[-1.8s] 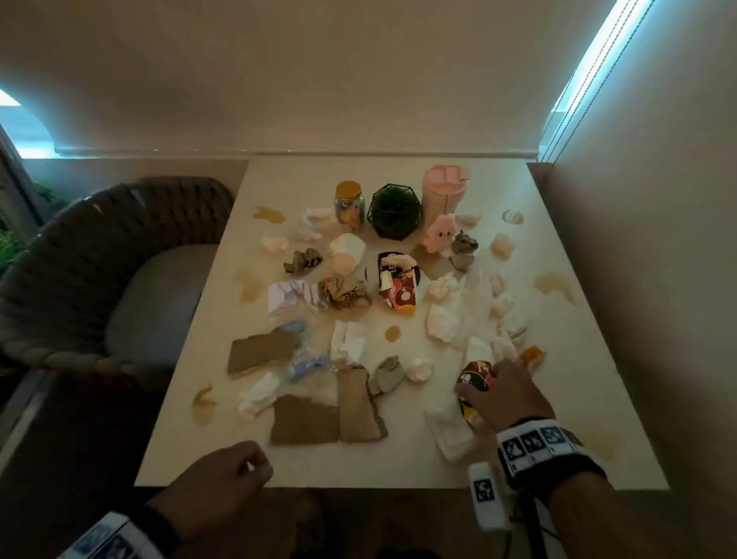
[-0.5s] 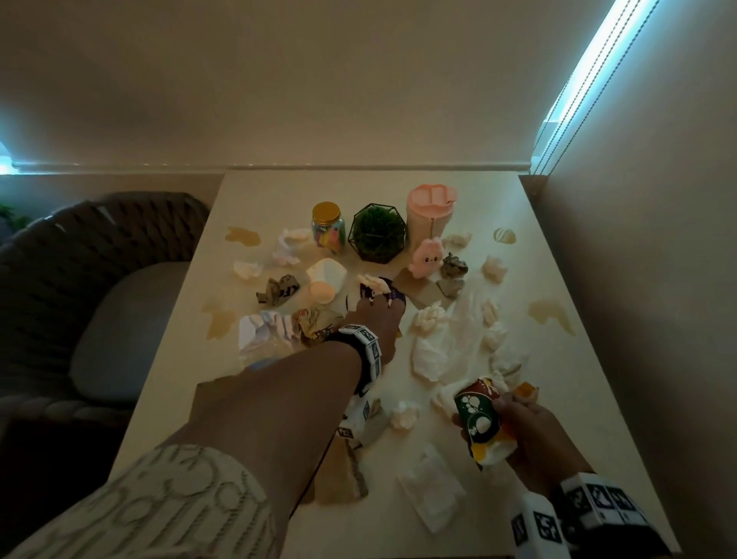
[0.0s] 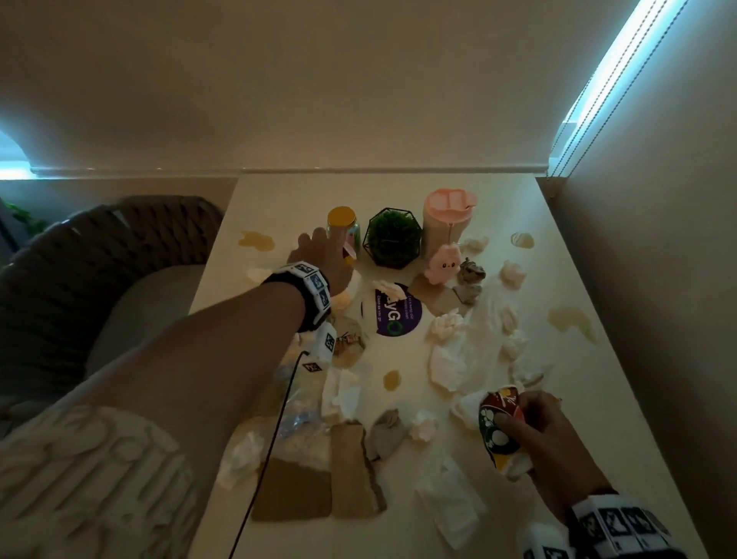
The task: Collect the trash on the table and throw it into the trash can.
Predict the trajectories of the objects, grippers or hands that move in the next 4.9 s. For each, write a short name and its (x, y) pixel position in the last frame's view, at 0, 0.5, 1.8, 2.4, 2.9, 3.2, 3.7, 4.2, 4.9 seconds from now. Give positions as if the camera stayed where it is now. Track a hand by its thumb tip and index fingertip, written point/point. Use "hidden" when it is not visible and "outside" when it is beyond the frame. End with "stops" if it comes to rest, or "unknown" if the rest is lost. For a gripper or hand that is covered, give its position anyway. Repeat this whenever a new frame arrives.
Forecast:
crushed red and green paper cup: (502, 429) (478, 457) (455, 506) (465, 480) (479, 466) (525, 470) (542, 464) (227, 507) (50, 545)
crushed yellow and green paper cup: (348, 248) (355, 297) (365, 294) (345, 265) (389, 422) (448, 457) (446, 450) (102, 500) outside
flat white napkin: (453, 503) (453, 503) (453, 503) (453, 503) (453, 503) (453, 503) (507, 453) (184, 511) (44, 552)
white tissue wad: (468, 408) (468, 408) (468, 408) (468, 408) (467, 426) (502, 423) (518, 414) (192, 452) (27, 526)
left hand: (350, 269)/(339, 236) (357, 321)/(348, 280) (385, 293)/(363, 296) (356, 260)/(347, 267) (398, 424)/(388, 404) (462, 459)/(428, 452) (459, 445)/(427, 445) (112, 482)/(124, 485) outside
right hand: (498, 419)/(509, 414) (459, 459)/(462, 420) (439, 533)/(438, 480) (450, 499)/(451, 485) (460, 443)/(468, 417) (493, 435)/(503, 429) (506, 427)/(518, 421) (183, 478)/(189, 452) (27, 522)/(36, 527)

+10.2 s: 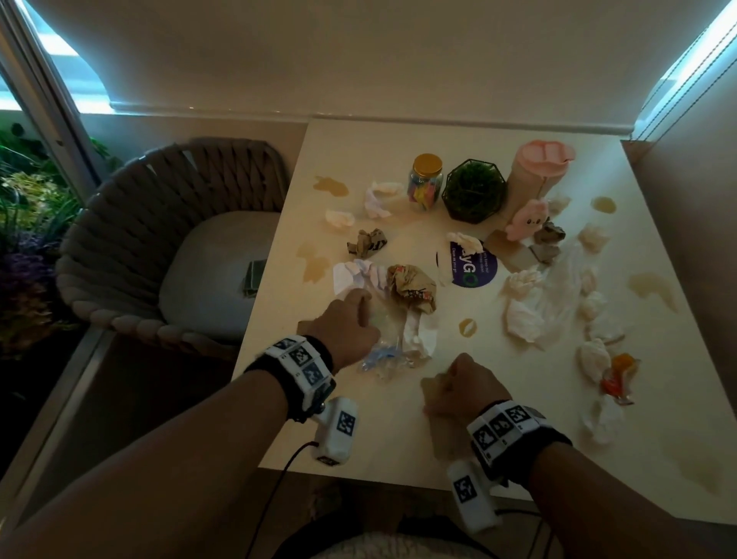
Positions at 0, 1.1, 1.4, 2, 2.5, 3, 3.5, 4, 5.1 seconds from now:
wide cardboard piece: (362, 311) (335, 304) (322, 314) (324, 322) (244, 354) (31, 504) (141, 470) hidden hidden
long cardboard piece: (444, 415) (462, 387) (422, 307) (410, 308) (325, 312) (91, 466) (181, 446) hidden hidden
rectangular cardboard piece: (307, 328) (342, 297) (330, 304) (334, 314) (253, 336) (58, 478) hidden hidden hidden
large crumpled brown printed paper: (411, 287) (411, 287) (411, 287) (404, 269) (302, 276) (70, 428) (178, 420) hidden hidden
left hand: (377, 328)/(373, 300) (346, 323)/(336, 300) (333, 325)/(328, 301) (337, 331)/(331, 308) (256, 345)/(254, 321) (26, 496)/(36, 481) (137, 471)/(148, 474) (133, 469)/(138, 476) (284, 351)/(281, 351)
right hand: (424, 403)/(451, 378) (430, 372)/(442, 346) (394, 288)/(416, 233) (386, 289)/(409, 255) (285, 301)/(290, 284) (27, 472)/(67, 429) (157, 444)/(176, 421) (159, 422)/(176, 416) (390, 359)/(394, 360)

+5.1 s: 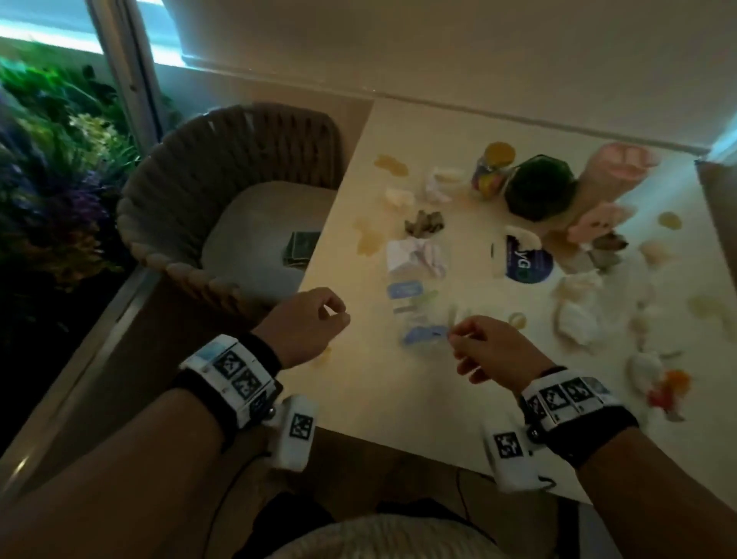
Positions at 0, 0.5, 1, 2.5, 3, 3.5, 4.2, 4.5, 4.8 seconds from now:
folded white tissue: (461, 317) (463, 313) (466, 310) (435, 253) (444, 256) hidden hidden hidden hidden
clear and blue plastic wrapper: (419, 319) (433, 323) (408, 242) (350, 201) (391, 224) (380, 212) (367, 198) (412, 195) (414, 202)
crumpled white paper: (402, 256) (402, 256) (412, 252) (364, 199) (409, 229) (398, 217) (379, 199) (418, 201) (446, 222)
twisted white printed paper: (432, 257) (432, 257) (432, 257) (432, 257) (432, 257) (407, 245) (423, 263) (430, 271) (449, 275)
small crumpled brown printed paper: (424, 224) (424, 224) (424, 224) (424, 224) (424, 224) (424, 224) (415, 222) (423, 247) (447, 255)
curled white tissue: (440, 184) (440, 184) (440, 184) (440, 184) (440, 184) (440, 184) (440, 184) (440, 184) (456, 187)
left hand: (349, 313)/(345, 314) (425, 344)/(439, 318) (399, 245)/(400, 240) (366, 171)/(363, 171) (408, 197)/(422, 196) (408, 199)/(407, 181) (383, 173)/(371, 175) (421, 173)/(413, 180) (446, 194)/(450, 195)
right hand: (450, 338)/(452, 340) (433, 363)/(445, 310) (460, 321)/(468, 320) (432, 260)/(434, 260) (451, 259)/(437, 252) (392, 259)/(420, 249) (417, 225)/(421, 212) (420, 244)/(428, 248) (436, 258)/(450, 249)

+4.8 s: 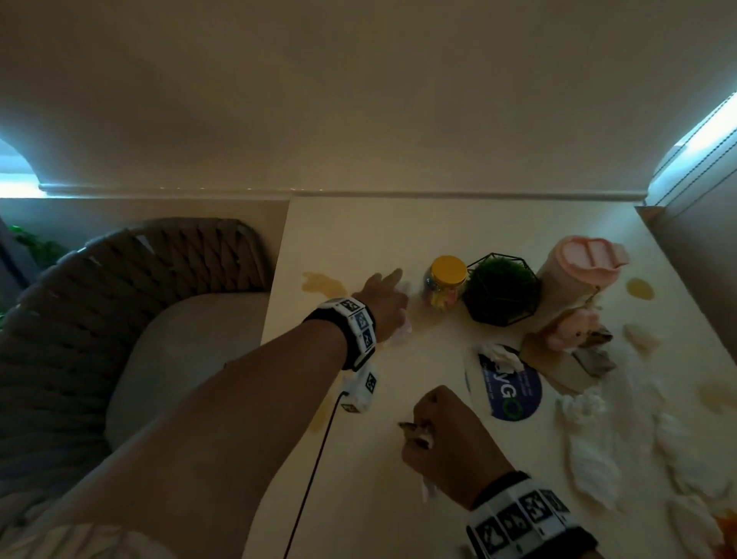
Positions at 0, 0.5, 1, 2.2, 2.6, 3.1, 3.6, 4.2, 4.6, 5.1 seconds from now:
clear and blue plastic wrapper: (360, 347) (369, 374) outside hidden hidden hidden hidden hidden hidden hidden
crumpled white paper: (402, 327) (383, 358) outside hidden hidden hidden hidden hidden hidden hidden
twisted white printed paper: (428, 486) outside outside hidden hidden hidden hidden hidden hidden hidden
small crumpled brown printed paper: (417, 433) (439, 459) outside hidden hidden hidden hidden hidden hidden hidden
curled white tissue: (405, 302) (384, 339) outside hidden hidden hidden hidden hidden hidden hidden
large white tissue wad: (594, 470) (594, 470) (594, 470) (594, 470) (594, 470) (594, 470) (594, 470) (601, 463) (634, 481) hidden
orange and red wrapper: (726, 533) (726, 533) (726, 533) (726, 533) (726, 533) (726, 533) (726, 533) (726, 533) (726, 533) outside
left hand: (396, 317)/(400, 311) (379, 335)/(366, 350) outside outside outside outside outside (638, 526)/(626, 473) (644, 492)/(647, 486) (598, 400)/(604, 397)
right hand: (404, 442)/(420, 439) (427, 475)/(446, 478) outside outside outside outside outside outside outside outside/(710, 547)

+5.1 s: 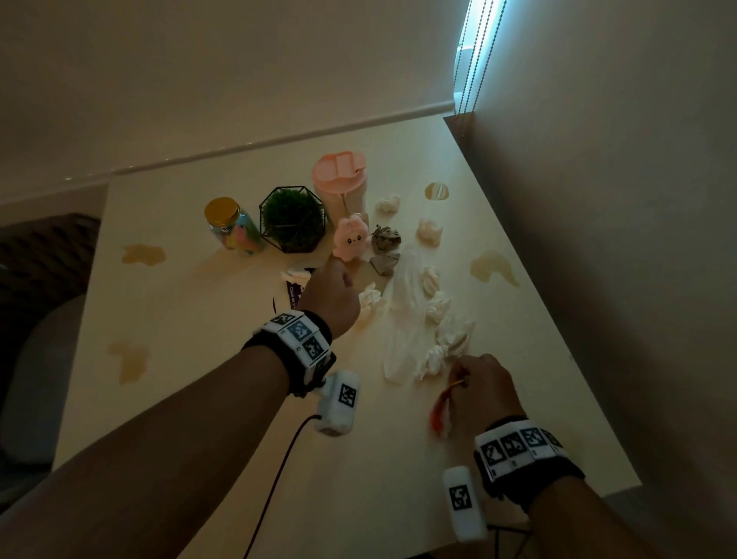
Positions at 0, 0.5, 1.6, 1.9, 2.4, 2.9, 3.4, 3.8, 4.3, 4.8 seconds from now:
translucent plastic sheet: (403, 317) (403, 317) (392, 273) (390, 284) (415, 387) (420, 248) (451, 269) (369, 256) (305, 335) (297, 339)
orange and red wrapper: (443, 406) (496, 388) (465, 331) (501, 336) (454, 329) (465, 352) (499, 369) (482, 354) (438, 259) hidden
crumpled white tissue: (432, 363) (432, 363) (432, 363) (432, 363) (411, 423) (419, 284) (388, 289) (360, 295) (291, 383) (281, 393)
crumpled white tissue: (453, 333) (453, 333) (439, 354) (466, 350) (459, 354) (452, 359) (482, 376) (465, 357) hidden hidden
crumpled white tissue: (436, 307) (436, 307) (436, 307) (436, 307) (440, 301) (455, 326) (486, 336) (471, 322) hidden hidden
crumpled white tissue: (430, 279) (430, 279) (430, 279) (430, 279) (430, 279) (435, 283) (440, 288) (388, 289) (327, 371) (321, 376)
left hand: (345, 289)/(350, 285) (373, 305)/(361, 288) (397, 312)/(391, 298) (388, 314)/(390, 291) (412, 424)/(398, 406) (426, 291)/(415, 269) (439, 297)/(434, 277) (397, 289)/(388, 291) (328, 377)/(321, 371) (319, 386)/(315, 371)
right hand: (464, 385)/(454, 380) (480, 373)/(477, 376) (441, 333)/(455, 334) (489, 344)/(476, 335) (430, 313)/(438, 290) (449, 334)/(447, 330) (478, 347)/(482, 341) (454, 330)/(466, 328) (431, 230)/(431, 232) (417, 240)/(423, 239)

